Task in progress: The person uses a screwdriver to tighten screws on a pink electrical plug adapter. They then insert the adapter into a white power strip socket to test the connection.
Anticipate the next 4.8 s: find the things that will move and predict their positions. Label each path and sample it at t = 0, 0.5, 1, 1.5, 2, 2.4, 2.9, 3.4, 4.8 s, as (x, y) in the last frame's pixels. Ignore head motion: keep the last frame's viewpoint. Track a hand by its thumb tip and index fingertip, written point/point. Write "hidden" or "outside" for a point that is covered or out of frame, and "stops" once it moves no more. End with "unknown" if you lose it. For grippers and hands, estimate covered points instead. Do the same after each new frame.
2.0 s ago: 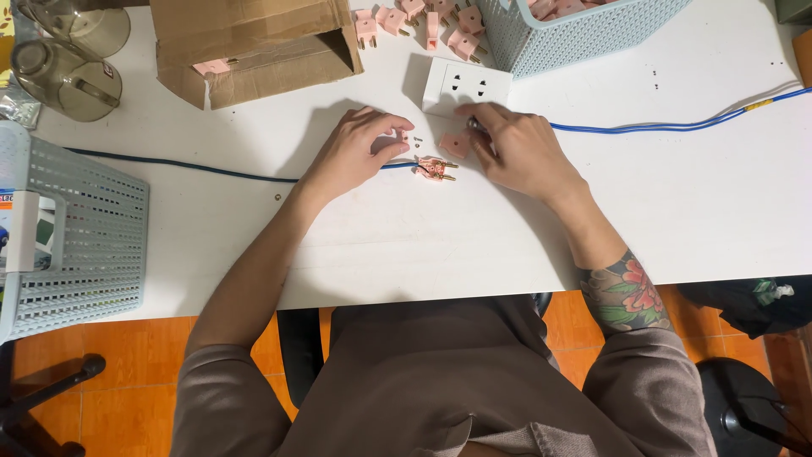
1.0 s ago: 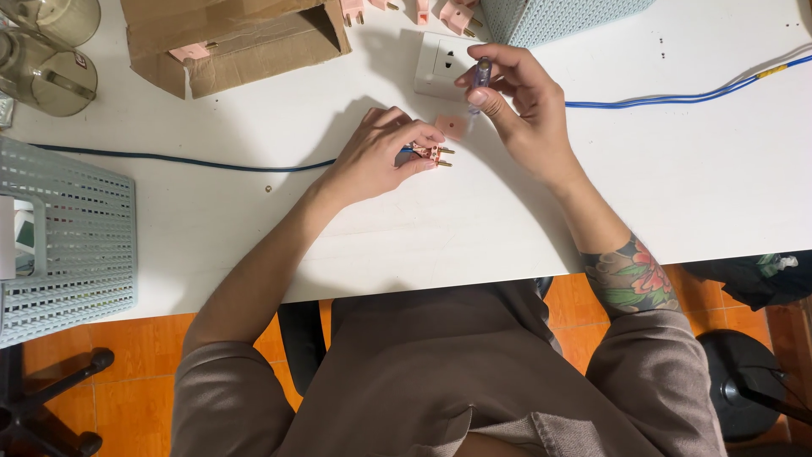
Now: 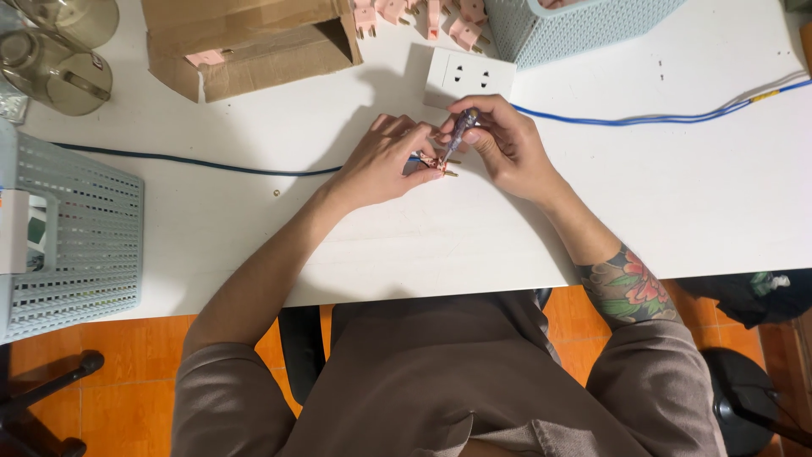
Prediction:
pink plug body with dark blue cord: (435, 164) (435, 164) (434, 163) (434, 164) (434, 161) (432, 161) (434, 165) (432, 161) (430, 141)
clear-handled screwdriver: (459, 132) (450, 146) (452, 142) (450, 143) (450, 138) (461, 130) (482, 134) (477, 133) (465, 143)
left hand: (441, 174)/(433, 150) (443, 176)/(437, 143) (442, 177)/(437, 145) (444, 176)/(437, 145) (442, 174)/(437, 146) (440, 176)/(437, 146) (420, 177)/(421, 153) (419, 174)/(420, 153) (419, 150)/(422, 123)
right hand: (462, 132)/(450, 106) (450, 150)/(438, 121) (446, 146)/(442, 122) (447, 147)/(437, 122) (447, 141)/(442, 122) (457, 137)/(458, 109) (457, 142)/(460, 120) (455, 149)/(455, 126) (431, 149)/(433, 129)

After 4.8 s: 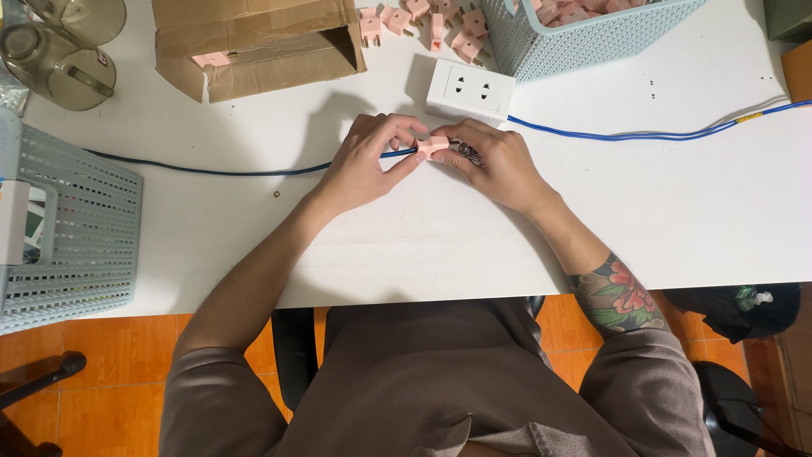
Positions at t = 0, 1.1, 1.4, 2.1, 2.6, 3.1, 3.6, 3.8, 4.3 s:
pink plug body with dark blue cord: (431, 149) (405, 117) (406, 120) (406, 122) (419, 141) (430, 143) stops
pink plug cover: (433, 143) (405, 115) (406, 119) (406, 121) (419, 140) (430, 146) stops
clear-handled screwdriver: (466, 151) (457, 161) (452, 166) (442, 161) (460, 151) (468, 149) (466, 149) (467, 150) (474, 147)
left hand: (421, 157)/(424, 130) (395, 120)/(395, 97) (397, 121)/(401, 103) (398, 122)/(406, 105) (411, 138)/(424, 121) (419, 148)/(432, 120) (425, 151)/(428, 120) (425, 152)/(429, 122) (418, 142)/(424, 134)
right hand: (432, 156)/(434, 137) (434, 153)/(430, 146) (426, 161)/(423, 152) (425, 164)/(425, 157) (432, 142)/(436, 140) (427, 150)/(435, 132) (430, 155)/(431, 136) (431, 155)/(430, 136) (438, 139)/(437, 115)

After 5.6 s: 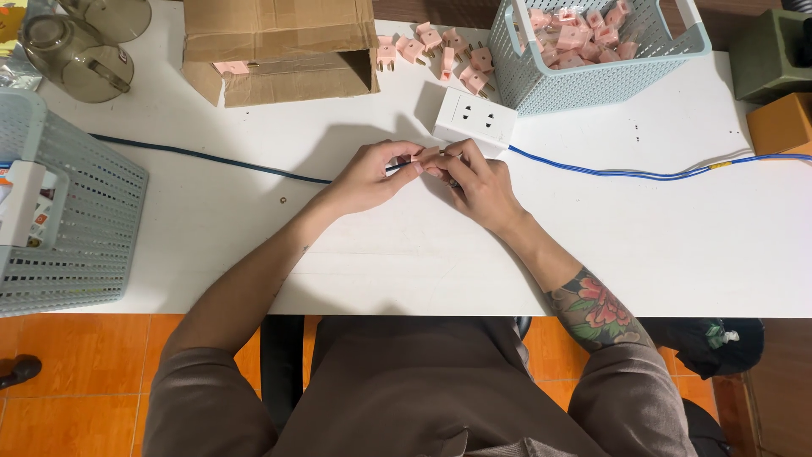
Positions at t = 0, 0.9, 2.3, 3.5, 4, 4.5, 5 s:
pink plug body with dark blue cord: (426, 157) (426, 151) (404, 114) (408, 115) (416, 119) stops
pink plug cover: (426, 157) (426, 152) (405, 115) (411, 116) (419, 122) stops
clear-handled screwdriver: (450, 182) (454, 176) (461, 152) (442, 143) (445, 143) (443, 146) (454, 152)
left hand: (422, 165)/(430, 158) (426, 163)/(430, 153) (400, 123)/(404, 116) (402, 126)/(402, 119) (407, 132)/(405, 121) (410, 135)/(409, 126) (408, 136)/(408, 128)
right hand: (431, 170)/(430, 168) (433, 163)/(438, 158) (453, 155)/(459, 147) (449, 153)/(454, 146) (454, 147)/(450, 151) (450, 151)/(443, 151) (447, 156)/(447, 147)

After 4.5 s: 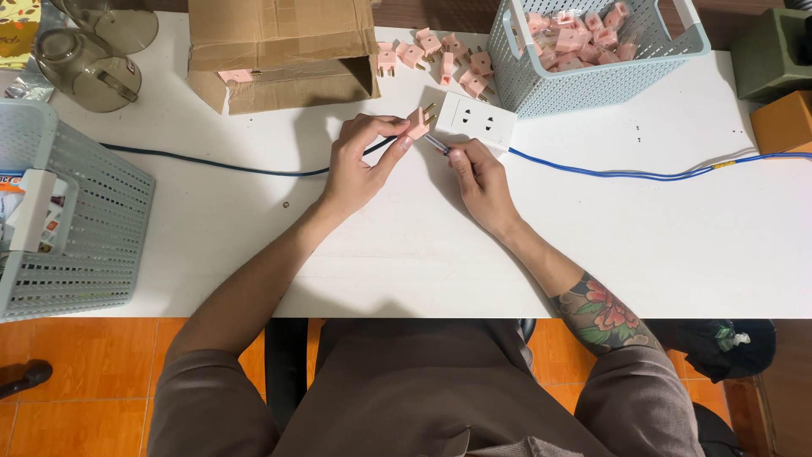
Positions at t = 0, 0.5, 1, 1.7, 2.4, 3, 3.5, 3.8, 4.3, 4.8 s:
pink plug body with dark blue cord: (417, 123) (420, 125) (421, 124) (418, 123) (415, 120) (410, 121) (405, 127) (396, 113) (402, 118) (401, 129)
pink plug cover: (420, 127) (422, 127) (423, 128) (420, 125) (418, 122) (412, 124) (407, 130) (397, 116) (402, 119) (400, 130)
clear-handled screwdriver: (443, 149) (454, 154) (455, 154) (453, 151) (454, 156) (444, 159) (442, 165) (443, 154) (439, 159) (446, 155)
left hand: (409, 138)/(408, 130) (407, 139)/(407, 131) (407, 140)/(408, 131) (407, 139)/(406, 129) (406, 137)/(405, 127) (398, 133)/(398, 126) (392, 135)/(393, 130) (385, 127)/(385, 109) (383, 126)/(398, 100) (378, 126)/(405, 112)
right hand: (449, 154)/(442, 153) (446, 158)/(447, 150) (443, 163)/(451, 151) (446, 157)/(446, 155) (440, 161)/(445, 150) (442, 163)/(435, 172) (442, 165)/(427, 176) (444, 160)/(436, 159) (443, 167)/(442, 155) (468, 145)/(484, 108)

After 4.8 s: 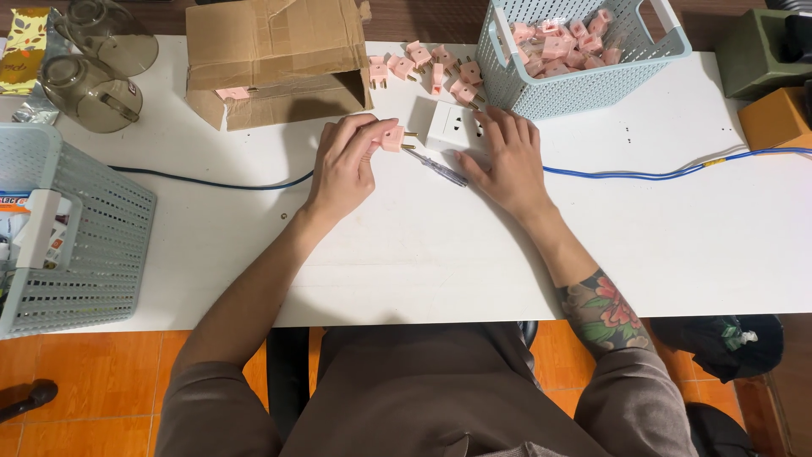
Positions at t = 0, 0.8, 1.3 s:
pink plug body with dark blue cord: (392, 138) (388, 141) (400, 175)
pink plug cover: (392, 140) (388, 142) (400, 177)
white power socket with blue cord: (464, 129) (418, 194) (423, 192)
left hand: (370, 136)/(395, 122) (367, 141)/(386, 137) (387, 163)/(398, 177)
right hand: (460, 151)/(474, 116) (414, 216)/(422, 165) (421, 216)/(422, 166)

